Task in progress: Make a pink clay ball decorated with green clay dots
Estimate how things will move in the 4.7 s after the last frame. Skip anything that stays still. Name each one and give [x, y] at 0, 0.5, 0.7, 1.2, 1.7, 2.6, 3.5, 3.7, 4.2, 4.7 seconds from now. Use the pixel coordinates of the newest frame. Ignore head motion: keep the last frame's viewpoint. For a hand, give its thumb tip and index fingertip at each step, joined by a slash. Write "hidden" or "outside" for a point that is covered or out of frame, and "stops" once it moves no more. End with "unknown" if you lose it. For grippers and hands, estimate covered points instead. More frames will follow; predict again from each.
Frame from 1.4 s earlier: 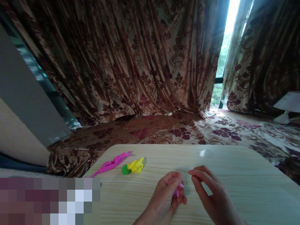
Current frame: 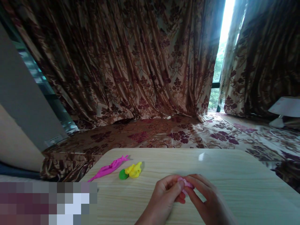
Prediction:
light pink clay lump: [185, 184] [187, 187] [184, 186] [184, 188] [180, 192] hidden [193, 190] [184, 183] [176, 192] [178, 196]
left hand: [184, 181]/[190, 186] [183, 180]/[188, 185] [180, 178]/[183, 179] [181, 177]/[192, 189] [182, 185]/[185, 194] [167, 170]/[168, 192] [185, 182]/[196, 190] [186, 185]/[189, 184] [182, 183]/[183, 187] [171, 170]/[182, 188]
right hand: [187, 187]/[182, 183] [190, 183]/[189, 195] [189, 186]/[187, 184] [187, 196]/[181, 184] [186, 195]/[182, 179] [189, 200]/[179, 188] [189, 193]/[186, 192] [188, 198]/[182, 177] [187, 194]/[183, 181] [184, 205]/[173, 191]

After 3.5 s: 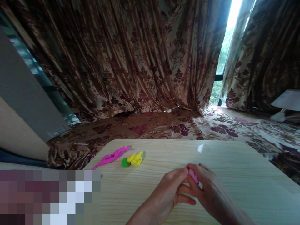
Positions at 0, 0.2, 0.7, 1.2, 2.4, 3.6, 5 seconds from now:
light pink clay lump: [193, 176] [184, 169] [176, 177] [178, 181] [178, 177] [188, 170] [181, 169]
left hand: [185, 169]/[195, 176] [186, 171]/[188, 171] [182, 169]/[183, 173] [171, 158]/[181, 174] [178, 168]/[183, 170] [190, 176]/[190, 162] [182, 166]/[188, 171]
right hand: [189, 179]/[185, 178] [187, 183]/[182, 165] [187, 180]/[183, 168] [184, 189]/[173, 177] [185, 185]/[180, 173] [190, 171]/[187, 176] [187, 177]/[182, 176]

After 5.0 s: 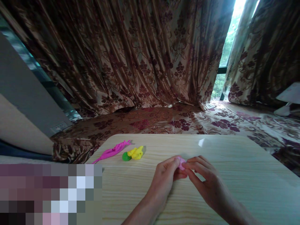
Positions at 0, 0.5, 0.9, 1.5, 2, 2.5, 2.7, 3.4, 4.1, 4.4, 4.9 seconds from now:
light pink clay lump: [181, 163] [184, 166] [188, 171] [179, 164] hidden hidden hidden [179, 168] [169, 177] [182, 168] [186, 167]
left hand: [182, 160]/[188, 165] [181, 160]/[191, 168] [183, 160]/[193, 179] [182, 158]/[187, 165] [165, 151]/[163, 172] [175, 154]/[193, 163] [175, 155]/[192, 163] [181, 162]/[183, 160] [169, 153]/[173, 170] [172, 153]/[186, 161] [186, 168]/[191, 165]
right hand: [187, 171]/[182, 170] [185, 176]/[180, 163] [189, 173]/[186, 174] [186, 173]/[184, 155] [191, 174]/[184, 163] [200, 159]/[194, 157] [201, 157]/[206, 174] [187, 175]/[183, 154] [186, 179]/[177, 168] [184, 175]/[176, 165] [189, 170]/[183, 164]

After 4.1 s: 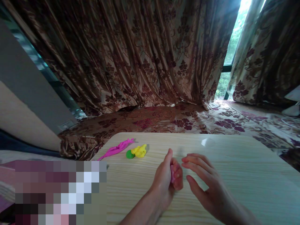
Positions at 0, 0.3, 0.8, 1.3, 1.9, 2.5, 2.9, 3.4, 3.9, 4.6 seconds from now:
light pink clay lump: [172, 175] [185, 167] [189, 165] [179, 169] [175, 173] [185, 169] [187, 165] [180, 172] [181, 172] hidden
left hand: [172, 151]/[176, 168] [176, 151]/[190, 160] [190, 166]/[194, 163] [182, 161]/[184, 163] [176, 151]/[178, 166] [182, 156]/[194, 161] [187, 161]/[193, 166] [182, 157]/[187, 161] [177, 149]/[189, 157] [182, 157]/[198, 171]
right hand: [190, 177]/[180, 166] [187, 173]/[180, 163] [193, 168]/[186, 163] [192, 174]/[186, 164] [188, 176]/[180, 165] [184, 175]/[180, 168] [188, 172]/[182, 161] [187, 179]/[181, 173] [186, 180]/[177, 168] [191, 172]/[195, 187]

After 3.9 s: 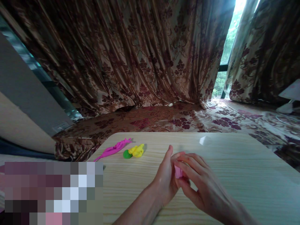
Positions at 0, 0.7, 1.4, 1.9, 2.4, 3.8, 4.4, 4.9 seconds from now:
light pink clay lump: [179, 171] hidden hidden [189, 166] [186, 165] [184, 164] [183, 167] [190, 163]
left hand: [174, 148]/[186, 155] [179, 155]/[196, 169] [169, 149]/[172, 168] [183, 157]/[193, 167] [183, 157]/[191, 166] [184, 159]/[191, 169] [182, 158]/[188, 163] [168, 151]/[166, 170]
right hand: [183, 179]/[174, 167] [189, 170]/[193, 186] [185, 179]/[175, 166] [189, 167]/[188, 170] [186, 172]/[183, 161] [188, 169]/[184, 163] [185, 170]/[185, 170] [187, 173]/[180, 167]

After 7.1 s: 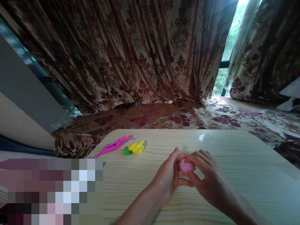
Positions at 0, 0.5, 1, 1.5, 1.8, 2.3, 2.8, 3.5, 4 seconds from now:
light pink clay lump: [187, 166] [189, 165] [192, 165] [172, 168] [172, 173] [181, 167] [190, 161] [191, 162] [189, 161]
left hand: [178, 149]/[193, 158] [165, 143]/[164, 163] [178, 149]/[196, 164] [167, 144]/[171, 160] [167, 145]/[171, 162] [177, 148]/[192, 157] [188, 159]/[194, 161] [188, 156]/[198, 165] [188, 157]/[196, 162]
right hand: [186, 170]/[184, 168] [189, 170]/[180, 160] [190, 165]/[185, 164] [187, 175]/[174, 169] [185, 178]/[174, 171] [197, 160]/[207, 175] [192, 169]/[184, 151] [190, 165]/[187, 165] [189, 166]/[187, 157]

